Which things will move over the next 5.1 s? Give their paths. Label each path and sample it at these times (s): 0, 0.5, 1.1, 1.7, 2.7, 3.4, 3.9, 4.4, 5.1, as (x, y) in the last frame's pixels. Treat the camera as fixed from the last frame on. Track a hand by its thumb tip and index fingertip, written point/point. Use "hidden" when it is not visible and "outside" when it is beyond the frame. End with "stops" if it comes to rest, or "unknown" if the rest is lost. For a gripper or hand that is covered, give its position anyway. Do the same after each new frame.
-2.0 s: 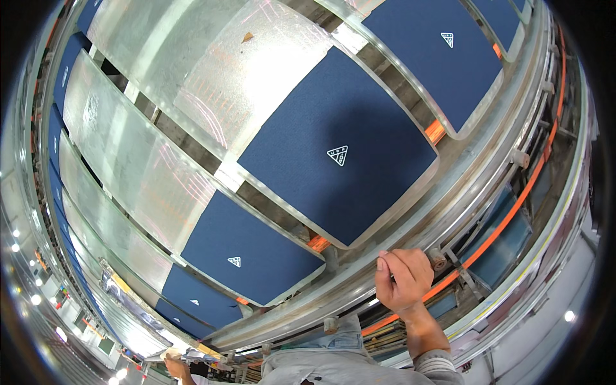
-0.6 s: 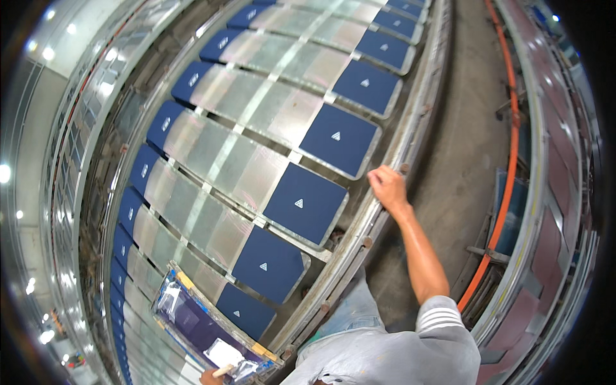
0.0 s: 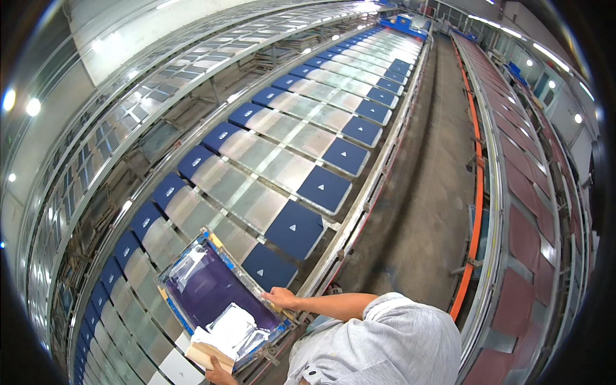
purple screen printing frame: (218, 300) (218, 291) (391, 141) (482, 108) (436, 62) (422, 67) (421, 67) (423, 62) (419, 61)
wooden squeegee: (211, 354) (201, 372) (360, 197) (470, 123) (453, 80) (442, 81) (441, 83) (443, 79) (440, 78)
left hand: (216, 355)/(217, 368) (200, 379)/(200, 372) (355, 199)/(351, 193) (468, 118)/(469, 127) (453, 80)/(448, 78) (442, 80)/(436, 82) (441, 81)/(436, 84) (443, 78)/(441, 80) (440, 76)/(438, 79)
right hand: (260, 295)/(272, 297) (266, 272)/(270, 285) (452, 176)/(443, 180) unknown

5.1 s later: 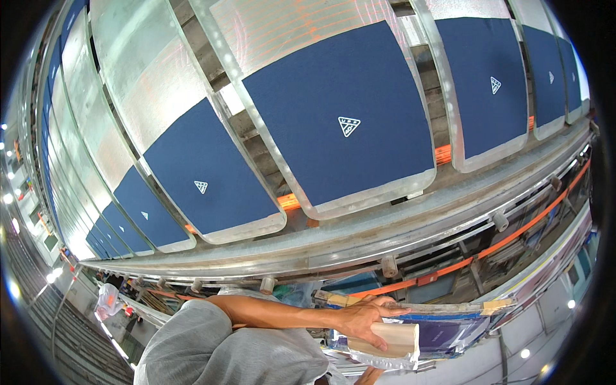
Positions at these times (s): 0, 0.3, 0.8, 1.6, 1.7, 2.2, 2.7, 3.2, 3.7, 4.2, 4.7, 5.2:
purple screen printing frame: (422, 332) (422, 329) (421, 347) (470, 366) (488, 363) (508, 362) (549, 324) (567, 265) hidden hidden hidden hidden
wooden squeegee: (384, 344) (384, 342) (383, 347) (456, 371) (479, 364) (520, 352) (543, 306) (574, 251) hidden hidden (578, 112) (580, 116)
left hand: (379, 353)/(410, 311) (379, 351)/(409, 308) (378, 356)/(407, 320) (462, 377)/(477, 350) (485, 369)/(494, 345) (527, 357)/(523, 341) (548, 309)/(544, 297) (578, 255)/(574, 243) unknown

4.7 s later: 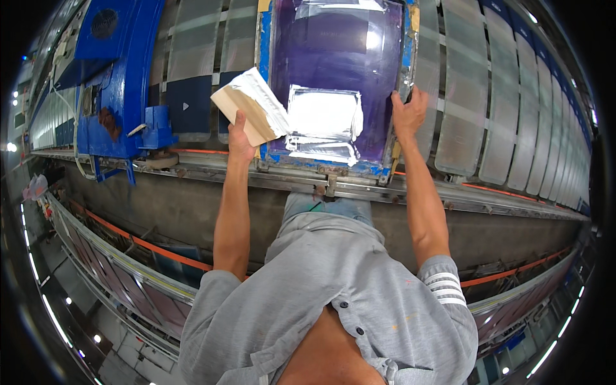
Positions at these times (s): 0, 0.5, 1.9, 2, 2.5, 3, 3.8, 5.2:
purple screen printing frame: (335, 77) (337, 81) (344, 71) (344, 71) (336, 76) (276, 61) (282, 64) (289, 68)
wooden squeegee: (251, 107) (270, 116) (347, 94) (344, 116) (334, 102) (269, 127) (277, 134) (285, 123)
left hand: (237, 111)/(247, 104) (268, 118)/(270, 115) (327, 95)/(332, 97) (326, 112)/(332, 111) (312, 102)/(321, 100) (252, 129)/(260, 117) (262, 133)/(269, 129) (264, 122)/(276, 120)
right hand: (394, 92)/(412, 85) (395, 95)/(412, 91) (364, 101)/(363, 99) (362, 117)/(360, 114) (393, 89)/(413, 84) (348, 73)/(367, 63) (354, 78)/(376, 68) (310, 125)/(321, 109)

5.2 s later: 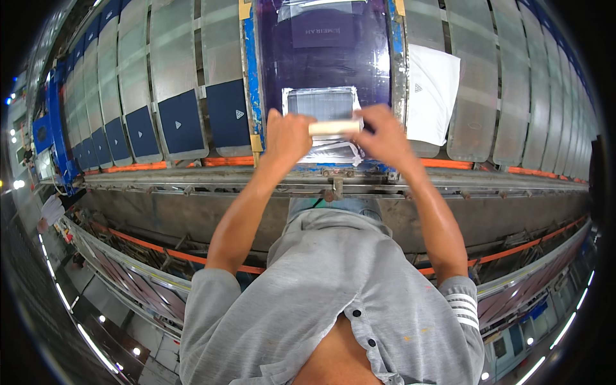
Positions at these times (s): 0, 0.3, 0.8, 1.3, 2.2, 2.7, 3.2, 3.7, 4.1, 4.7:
purple screen printing frame: (325, 72) (339, 73) (364, 81) (359, 82) (346, 73) (346, 73) (349, 78) (362, 81) (339, 83) (335, 84)
wooden squeegee: (327, 128) (340, 116) (361, 142) (356, 142) (351, 131) (335, 125) (346, 112) (354, 144) (324, 140) (316, 136)
left hand: (303, 128)/(315, 125) (321, 118)/(330, 109) (344, 146)/(351, 135) (337, 143)/(344, 137) (334, 126)/(342, 125) (314, 123)/(324, 119) (324, 117)/(334, 106) (337, 148)/(344, 140) (309, 143)/(317, 135) (302, 139)/(310, 131)
right hand: (354, 129)/(362, 112) (396, 84)/(414, 75) (416, 89)/(431, 80) (413, 89)/(429, 79) (370, 131)/(367, 123) (357, 126)/(352, 117) (400, 87)/(420, 77) (412, 93)/(426, 85) (382, 93)/(399, 81) (376, 89)/(394, 78)

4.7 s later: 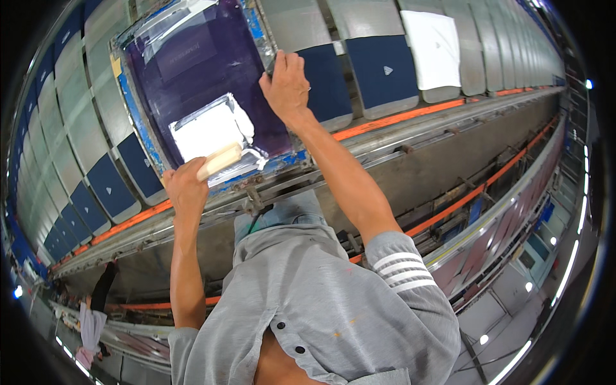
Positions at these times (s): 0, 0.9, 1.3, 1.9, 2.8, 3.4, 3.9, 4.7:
purple screen printing frame: (200, 93) (203, 93) (203, 93) (203, 93) (203, 93) (203, 93) (232, 80) (227, 85)
wooden squeegee: (212, 164) (197, 185) (195, 187) (211, 187) (237, 154) (231, 138) (266, 157) (258, 151)
left hand: (197, 173)/(202, 160) (184, 193)/(188, 173) (182, 194)/(186, 173) (194, 201)/(199, 177) (217, 156)/(225, 155) (206, 151)/(216, 146) (245, 171)/(248, 154) (236, 161)/(242, 156)
right hand: (263, 75)/(281, 52) (385, 138)/(384, 138) (386, 138)/(385, 138) (383, 137)/(384, 135) (255, 141)/(251, 140) (261, 114)/(271, 93) (313, 61)/(329, 41) (303, 65)/(319, 47)

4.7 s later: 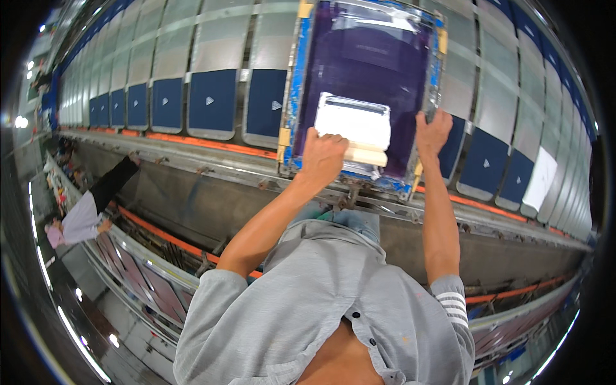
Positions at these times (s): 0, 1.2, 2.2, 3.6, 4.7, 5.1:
purple screen printing frame: (364, 89) (347, 79) (344, 84) (322, 83) (326, 79) (315, 78)
wooden squeegee: (356, 154) (339, 133) (330, 153) (309, 147) (309, 152) (297, 142)
left hand: (334, 150)/(341, 149) (319, 126)/(329, 130) (308, 147)/(320, 141) (293, 135)/(297, 140) (295, 148)/(304, 141) (283, 138)/(292, 136)
right hand: (419, 112)/(437, 106) (355, 142)/(354, 134) (406, 106)/(425, 98) (326, 146)/(325, 142) (393, 99)/(410, 94) (380, 100)/(398, 94)

